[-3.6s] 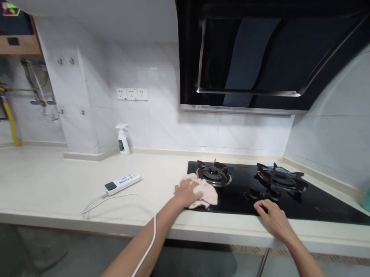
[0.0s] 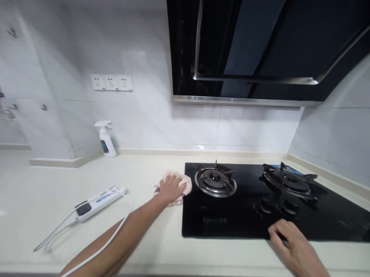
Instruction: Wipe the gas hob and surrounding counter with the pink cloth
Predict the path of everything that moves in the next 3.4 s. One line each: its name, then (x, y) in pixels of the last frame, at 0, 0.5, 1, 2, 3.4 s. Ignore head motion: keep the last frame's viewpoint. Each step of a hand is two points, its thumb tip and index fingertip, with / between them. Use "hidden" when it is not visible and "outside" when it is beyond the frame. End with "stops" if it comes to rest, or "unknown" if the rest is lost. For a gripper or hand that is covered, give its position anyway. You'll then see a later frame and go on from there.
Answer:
pink cloth: (175, 188) outside (93, 258) (156, 177) (184, 239)
left hand: (184, 184)/(183, 180) outside/(159, 261) (95, 248)/(101, 223) (163, 170)/(160, 168) (198, 245)/(197, 222)
right hand: (270, 232)/(272, 239) (270, 233)/(270, 237) (270, 234)/(271, 237) (269, 233)/(273, 239) (253, 229)/(253, 235)

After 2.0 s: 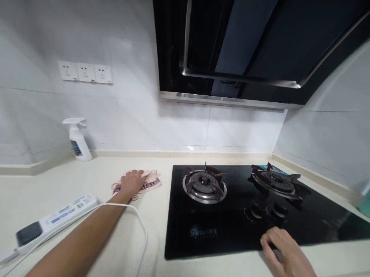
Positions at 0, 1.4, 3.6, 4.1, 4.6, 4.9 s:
pink cloth: (139, 183) (168, 261) (340, 241) (367, 231) (333, 246) (254, 264)
left hand: (147, 175)/(143, 173) (184, 269)/(183, 237) unknown
right hand: (262, 242)/(265, 249) (247, 243)/(246, 251) (335, 230)/(328, 225) (349, 216)/(351, 216) (313, 235)/(313, 236) (242, 262)/(244, 251)

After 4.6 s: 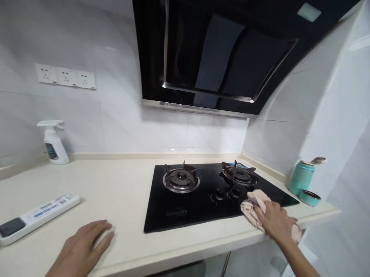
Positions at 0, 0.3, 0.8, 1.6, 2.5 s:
pink cloth: (265, 214) (211, 231) (170, 251) (251, 231) (213, 231)
right hand: (254, 208)/(256, 210) (203, 231)/(206, 224) outside/(160, 252) (256, 223)/(251, 221) (204, 228)/(205, 217)

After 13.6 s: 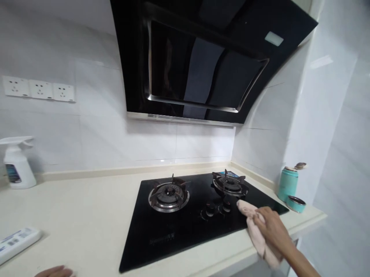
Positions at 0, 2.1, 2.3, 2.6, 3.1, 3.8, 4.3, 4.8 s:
pink cloth: (260, 232) (258, 196) (259, 202) (261, 215) (212, 256) (187, 246) (157, 260) outside
right hand: (252, 219)/(250, 219) (251, 188)/(250, 187) unknown

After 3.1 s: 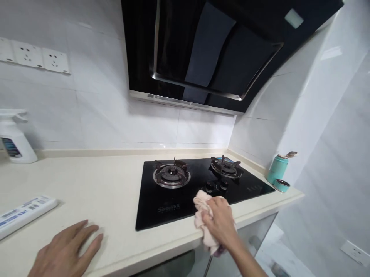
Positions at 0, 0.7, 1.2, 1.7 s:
pink cloth: (210, 222) (190, 214) (164, 224) (123, 254)
left hand: (97, 237)/(98, 229) (93, 240)/(97, 233) (95, 240)/(98, 231) (85, 237)/(91, 231)
right hand: (206, 212)/(205, 206) (188, 196)/(185, 187) (157, 208)/(154, 201) outside/(102, 265)

